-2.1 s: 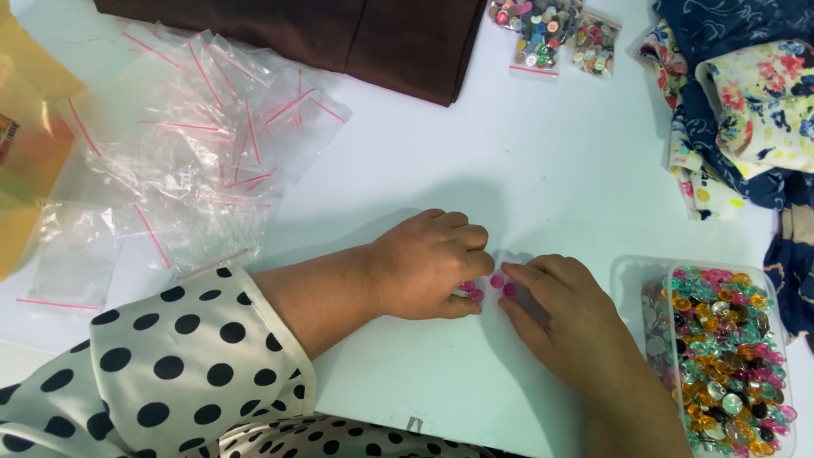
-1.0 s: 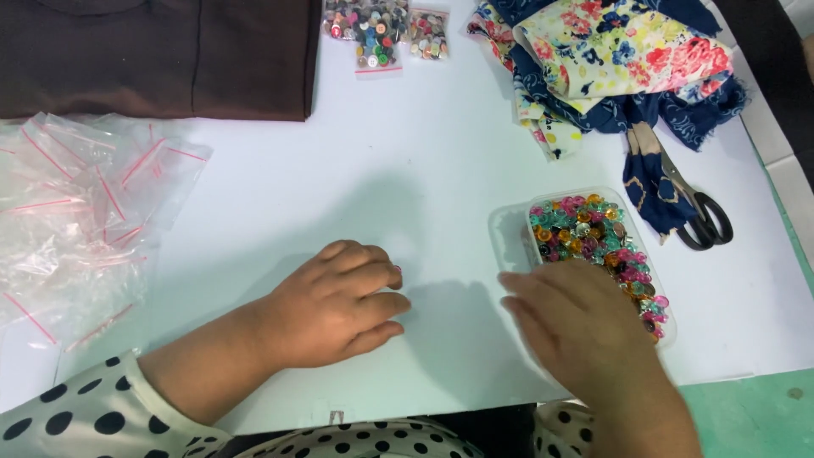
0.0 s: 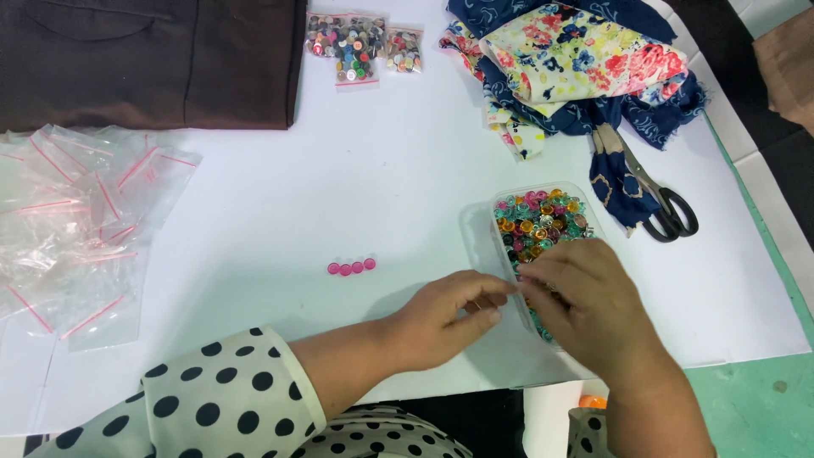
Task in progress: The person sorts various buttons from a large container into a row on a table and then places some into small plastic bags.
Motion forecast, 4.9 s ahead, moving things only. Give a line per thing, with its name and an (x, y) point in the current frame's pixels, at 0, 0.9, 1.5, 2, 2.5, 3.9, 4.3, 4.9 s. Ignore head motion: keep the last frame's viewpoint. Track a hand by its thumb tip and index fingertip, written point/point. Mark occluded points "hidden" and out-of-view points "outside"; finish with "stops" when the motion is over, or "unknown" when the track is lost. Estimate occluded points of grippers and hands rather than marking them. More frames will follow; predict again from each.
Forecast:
pink button: hidden (501, 326) (488, 320) (330, 245) (329, 261) (347, 260) stops
pink button: hidden hidden (502, 245) (353, 249) (348, 258) (369, 262) stops
left hand: (496, 314)/(513, 292) (493, 329)/(498, 330) (470, 326)/(480, 324) (314, 249)/(317, 244) (313, 264)/(320, 252) (558, 270)/(565, 263) (582, 245)/(581, 248) (545, 226)/(528, 227)
right hand: (525, 284)/(523, 270) (535, 246)/(523, 218) (491, 248)/(488, 239) (343, 247)/(330, 242) (351, 248)/(332, 246) (594, 268)/(591, 256) (590, 281)/(593, 253) (593, 288)/(605, 277)

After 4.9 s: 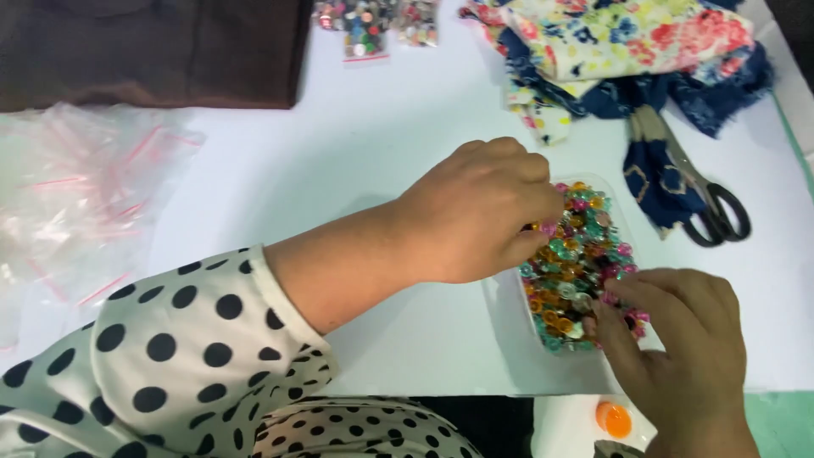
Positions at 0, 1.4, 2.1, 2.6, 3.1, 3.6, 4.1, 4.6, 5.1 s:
pink button: (321, 260) (321, 260) (317, 264) (314, 267) (301, 268) (297, 270) (309, 271) hidden hidden
pink button: (353, 264) (353, 264) (350, 266) (345, 262) (332, 269) (327, 272) (334, 272) hidden hidden
pink button: (548, 229) (317, 242) hidden hidden (327, 260) (324, 259) (333, 259) hidden hidden
pink button: (609, 296) (360, 236) (361, 245) (357, 246) (361, 253) (362, 254) (357, 260) hidden hidden
left hand: (546, 228)/(527, 228) (293, 244)/(318, 239) (326, 288)/(331, 247) (326, 291)/(330, 250) (314, 289)/(337, 258) (301, 285)/(329, 252) (329, 290)/(339, 250) (339, 268)/(326, 258) (351, 278)/(329, 259)
right hand: (602, 299)/(616, 288) (380, 241)/(357, 228) (363, 272)/(352, 238) (357, 272)/(343, 239) (357, 265)/(341, 244) (365, 262)/(344, 245) (350, 283)/(338, 248) (350, 274)/(342, 258) (359, 274)/(354, 250)

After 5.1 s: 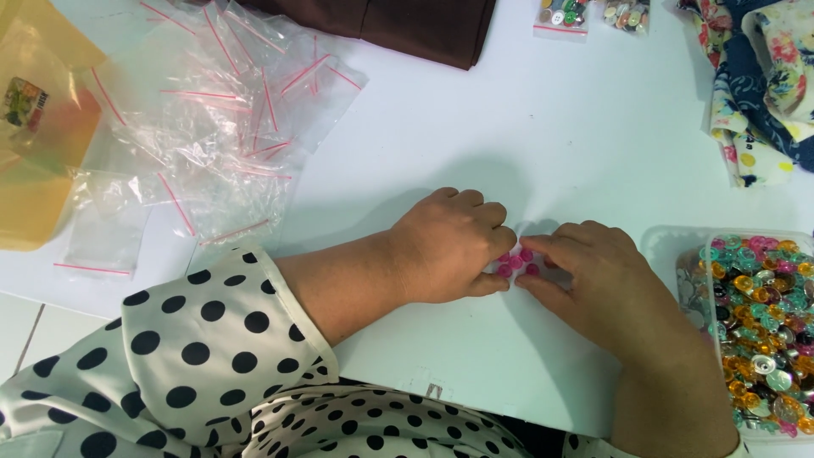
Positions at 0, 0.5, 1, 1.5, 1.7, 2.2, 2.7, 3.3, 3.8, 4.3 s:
left hand: (505, 281)/(483, 253) (489, 278)/(487, 245) (481, 279)/(477, 250) (498, 261)/(494, 241) (484, 217)/(478, 210) (498, 235)/(509, 219) (631, 361)/(646, 349) outside outside outside
right hand: (523, 282)/(520, 253) (542, 282)/(518, 250) (535, 276)/(515, 249) (535, 283)/(521, 242) (537, 283)/(525, 242) (566, 405)/(570, 369) outside outside outside outside

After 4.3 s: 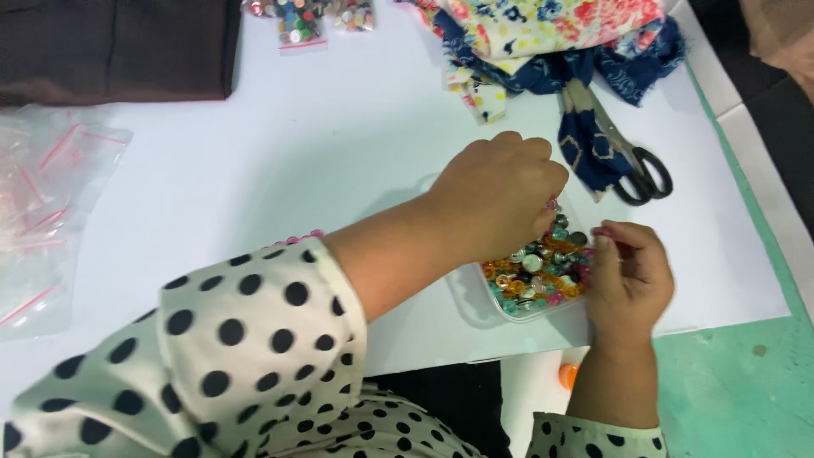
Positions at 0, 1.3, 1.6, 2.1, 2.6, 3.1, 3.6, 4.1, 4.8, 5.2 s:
pink button: hidden hidden hidden (269, 249) (271, 248) (287, 252) hidden hidden (264, 246) (264, 245)
pink button: (552, 204) (277, 254) (275, 250) (284, 252) (286, 250) hidden hidden hidden hidden hidden
pink button: (600, 233) (295, 247) (287, 250) (289, 247) (294, 247) hidden hidden hidden hidden hidden
left hand: (547, 206)/(535, 205) (277, 254)/(274, 249) (278, 255)/(272, 243) (282, 269)/(280, 227) (273, 267)/(277, 223) (293, 276)/(297, 224) (289, 268)/(292, 226) (284, 266)/(288, 224) (270, 262)/(269, 233) (286, 257)/(283, 224)
right hand: (604, 237)/(607, 228) (295, 254)/(286, 242) (288, 265)/(282, 242) (291, 262)/(280, 226) (315, 260)/(299, 214) (326, 243)/(308, 221) (310, 254)/(296, 224) (304, 258)/(295, 220) (309, 252)/(297, 222) (300, 250)/(287, 225)

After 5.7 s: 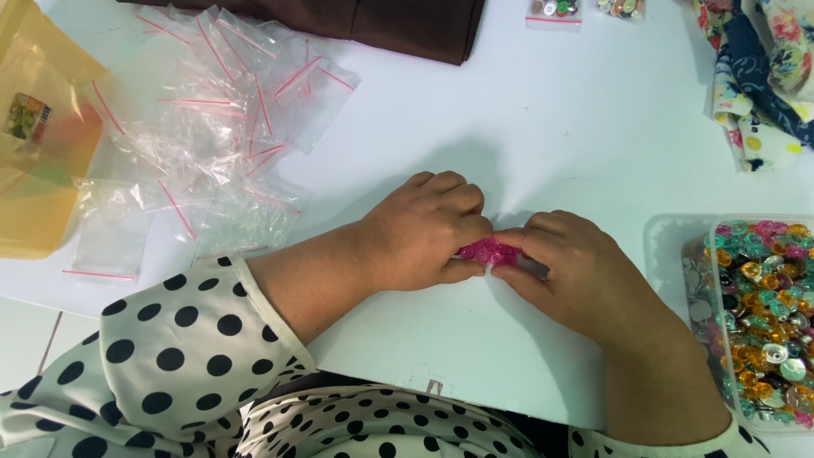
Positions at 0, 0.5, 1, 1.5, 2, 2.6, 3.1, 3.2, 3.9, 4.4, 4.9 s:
pink button: hidden hidden hidden hidden hidden outside outside outside outside outside (586, 324)
pink button: hidden hidden hidden hidden hidden hidden hidden hidden hidden (696, 305) (471, 177)
left hand: (486, 266)/(477, 237) (458, 274)/(478, 229) (452, 268)/(471, 230) (462, 276)/(480, 220) (568, 362)/(582, 336) outside outside outside outside (685, 311)/(696, 300) (471, 184)/(470, 179)
right hand: (500, 270)/(492, 242) (509, 276)/(503, 233) (510, 267)/(503, 235) (505, 278)/(514, 227) outside outside outside outside outside outside (591, 334)/(596, 305)

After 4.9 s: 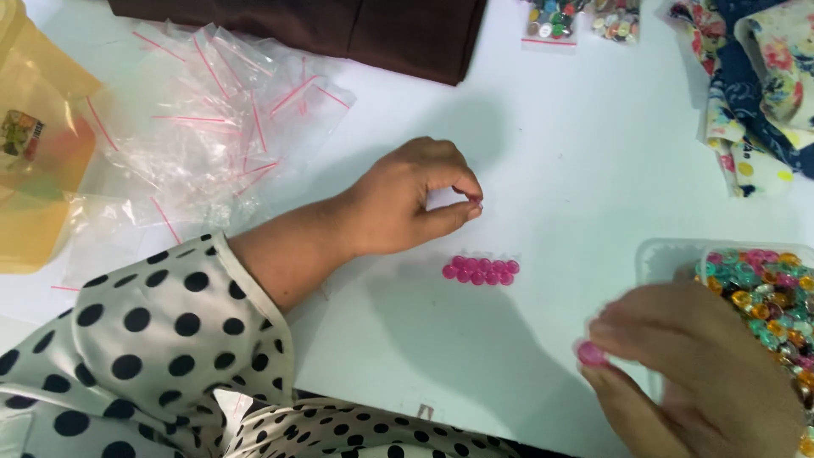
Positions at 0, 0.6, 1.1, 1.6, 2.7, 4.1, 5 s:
pink button: (590, 352) (514, 238) (538, 256) (519, 270) stops
pink button: (476, 201) (447, 238) (433, 250) (439, 255) (455, 265) (441, 251) hidden
left hand: (476, 208)/(475, 203) (445, 244)/(446, 237) (429, 258)/(427, 249) (432, 263)/(432, 252) (451, 285)/(447, 256) (441, 260)/(433, 252) (433, 254)/(438, 269)
right hand: (595, 363)/(600, 334) (522, 248)/(514, 230) (546, 267)/(536, 253) (526, 280)/(518, 261) (514, 288)/(510, 254) (495, 291)/(490, 250) (533, 269)/(527, 240)

